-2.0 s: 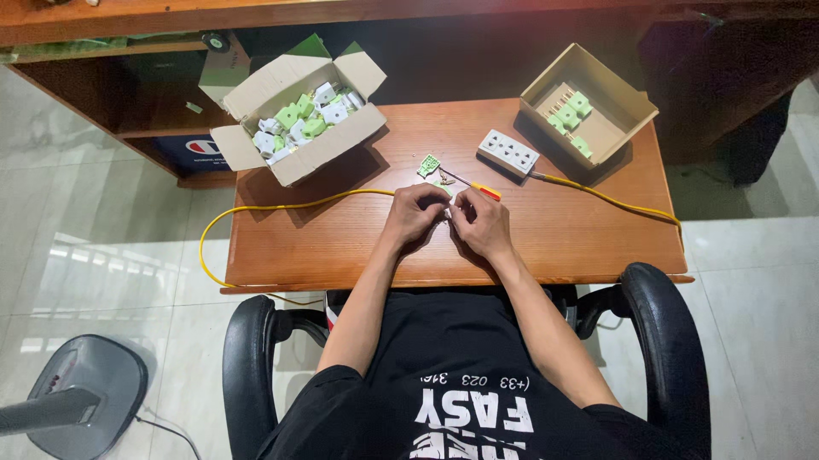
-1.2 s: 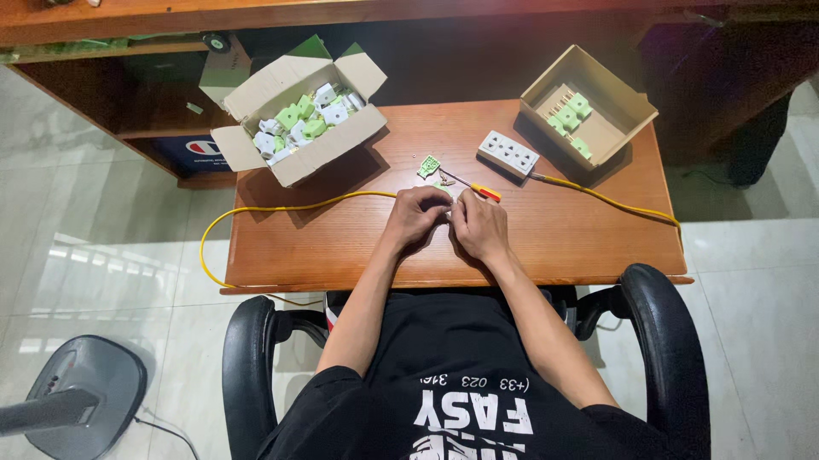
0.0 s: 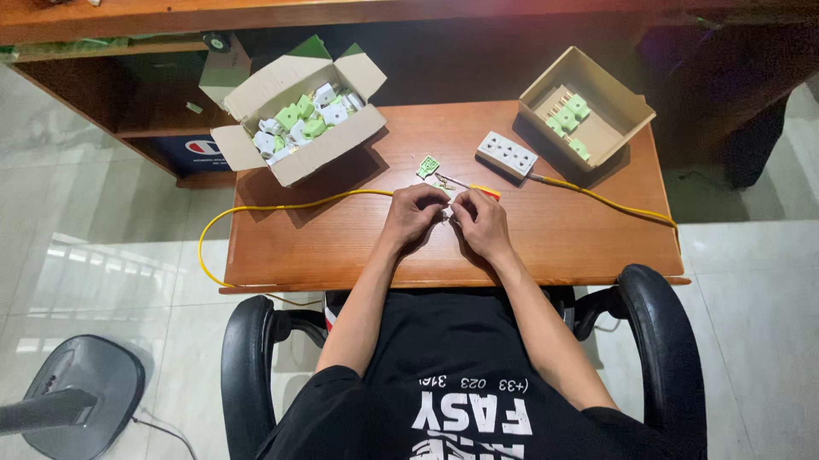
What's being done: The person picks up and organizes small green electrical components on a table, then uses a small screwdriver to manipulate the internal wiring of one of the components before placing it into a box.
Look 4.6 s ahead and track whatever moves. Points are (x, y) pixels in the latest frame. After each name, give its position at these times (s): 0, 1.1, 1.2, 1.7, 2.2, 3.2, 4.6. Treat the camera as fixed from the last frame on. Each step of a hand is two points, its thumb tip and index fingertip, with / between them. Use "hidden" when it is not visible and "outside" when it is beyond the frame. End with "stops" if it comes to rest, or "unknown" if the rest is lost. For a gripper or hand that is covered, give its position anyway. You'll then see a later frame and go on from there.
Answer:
yellow cable: (282, 207) (279, 208) (279, 208) (279, 209) (279, 209) (279, 209) (264, 200)
left hand: (444, 207)/(449, 200) (441, 206)/(448, 199) (441, 205)/(448, 199) (443, 206)/(450, 200) (443, 207)/(449, 200) (443, 207)/(449, 200) (415, 160)/(409, 156)

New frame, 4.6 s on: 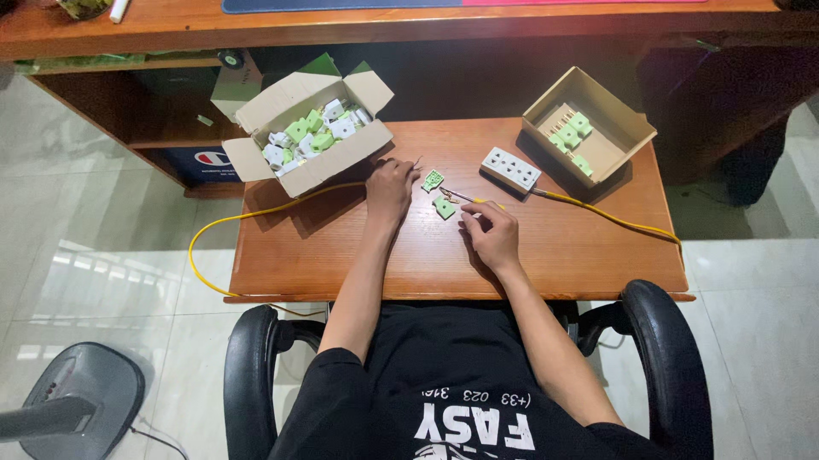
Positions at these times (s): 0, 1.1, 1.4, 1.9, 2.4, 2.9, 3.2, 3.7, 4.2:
left hand: (419, 173)/(414, 169) (460, 197)/(459, 193) (459, 189)/(457, 185) (446, 192)/(451, 187) (442, 193)/(449, 182) (444, 195)/(452, 187) (443, 195)/(451, 187) (439, 194)/(446, 186) (443, 200)/(450, 192)
right hand: (463, 214)/(460, 207) (480, 209)/(481, 196) (489, 201)/(485, 194) (492, 200)/(481, 197) (491, 199)/(482, 198) (495, 198)/(485, 199) (494, 200)/(486, 201) (494, 199)/(487, 202) (492, 202)/(493, 195)

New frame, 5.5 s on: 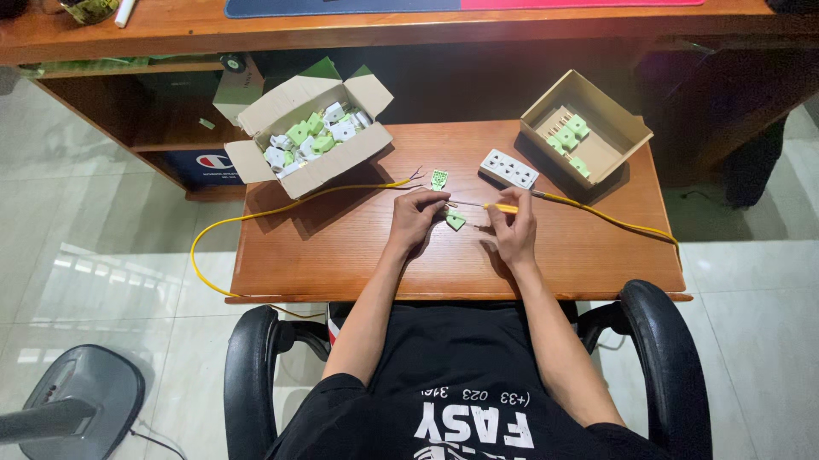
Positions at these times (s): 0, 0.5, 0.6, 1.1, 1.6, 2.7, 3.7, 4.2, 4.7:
orange-handled screwdriver: (486, 206) (484, 208) (486, 206) (484, 208) (484, 210) (498, 202) (498, 203) (501, 203) (509, 199)
green plug cover: (454, 220) (454, 220) (454, 220) (454, 220) (454, 220) (471, 227) hidden hidden (456, 211)
left hand: (446, 204)/(453, 195) (447, 204)/(452, 195) (449, 205)/(454, 197) (448, 205)/(454, 196) (448, 206)/(453, 197) (470, 219)/(471, 208) (454, 209)/(461, 197) (472, 211)/(477, 203) (434, 187)/(439, 177)
right hand: (489, 201)/(502, 194) (487, 201)/(499, 212) (484, 202)/(497, 198) (486, 205)/(495, 205) (487, 201)/(497, 211) (506, 199)/(507, 195) (507, 198)/(509, 195) (508, 199)/(509, 196) (519, 197)/(520, 192)

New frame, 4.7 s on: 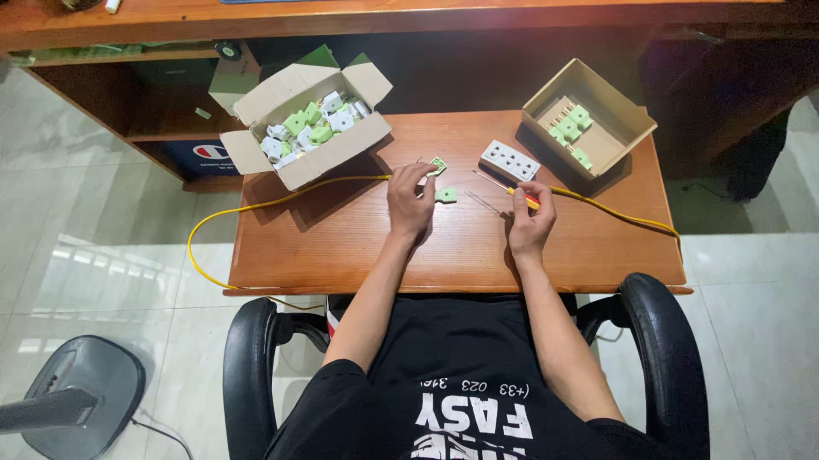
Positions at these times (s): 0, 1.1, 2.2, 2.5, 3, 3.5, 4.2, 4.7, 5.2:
orange-handled screwdriver: (509, 190) (510, 191) (483, 203) stops
left hand: (433, 178)/(438, 168) (439, 206)/(433, 192) (437, 200)/(439, 187) stops
right hand: (520, 188)/(521, 183) (522, 187)/(523, 185) (489, 200)/(489, 194) (483, 201)/(484, 196) (481, 203)/(481, 200) (481, 202)/(482, 198) (481, 201)/(492, 196) (480, 200)/(493, 198) (477, 201)/(494, 205)

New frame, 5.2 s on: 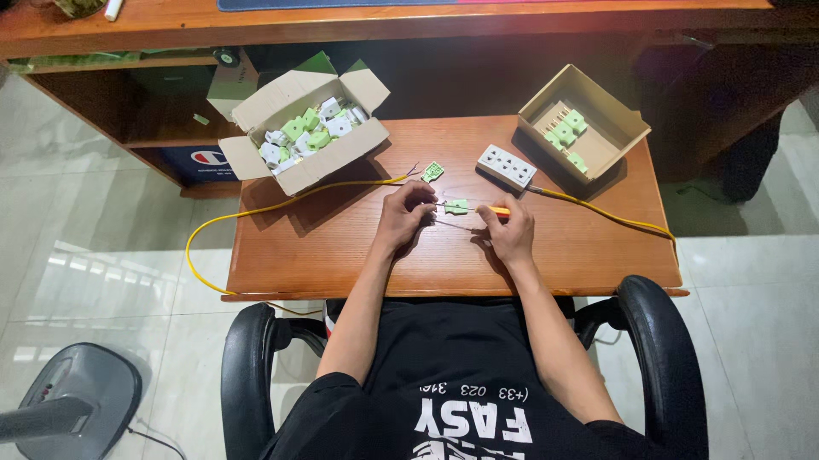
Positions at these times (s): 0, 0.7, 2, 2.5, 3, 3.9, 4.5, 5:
orange-handled screwdriver: (479, 208) (476, 208) (476, 208) (477, 193) (473, 184) stops
green plug half with open interior: (433, 171) (433, 171) (433, 171) (433, 171) (433, 171) (438, 196) stops
small brass plug pin: (435, 204) (435, 205) (434, 203) (429, 191) (440, 200) (453, 192) hidden hidden
left hand: (439, 207)/(436, 191) (440, 207)/(437, 192) (438, 206)/(434, 190) (428, 196)/(420, 177) (441, 205)/(435, 185) (437, 204)/(446, 197) (440, 204)/(441, 179) (441, 204)/(441, 181)
right hand: (476, 205)/(492, 208) (480, 208)/(493, 207) (480, 206)/(489, 202) (478, 200)/(476, 188) (445, 205)/(440, 198) (456, 194)/(457, 193) (455, 192)/(453, 189) (449, 194)/(444, 194)

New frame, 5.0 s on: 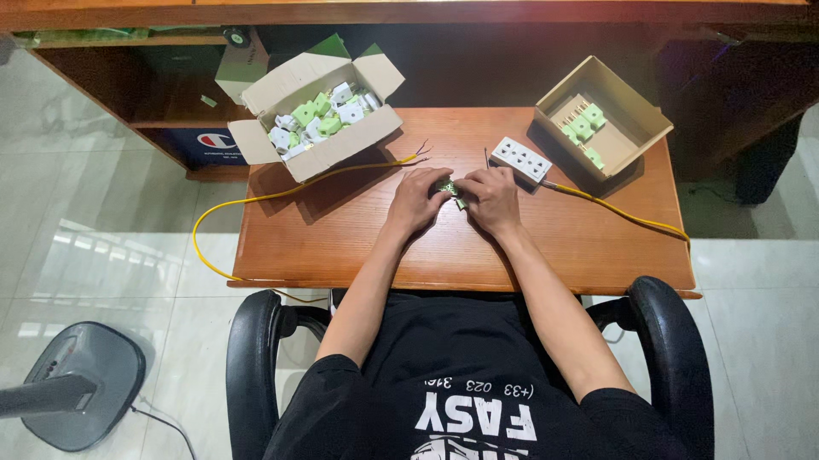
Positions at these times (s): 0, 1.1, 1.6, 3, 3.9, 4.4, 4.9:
green plug cover: (461, 202) (473, 204) hidden (479, 199) (447, 184) stops
left hand: (451, 196)/(453, 172) (442, 210)/(436, 206) (461, 200)/(451, 197) (443, 193)/(445, 172) (441, 195)/(442, 164) (445, 195)/(444, 163) (443, 195)/(445, 172)
right hand: (460, 186)/(455, 186) (465, 203)/(467, 196) (458, 202)/(454, 199) (489, 212)/(476, 183) (465, 188)/(447, 176) (466, 187)/(442, 184) (461, 188)/(448, 182)

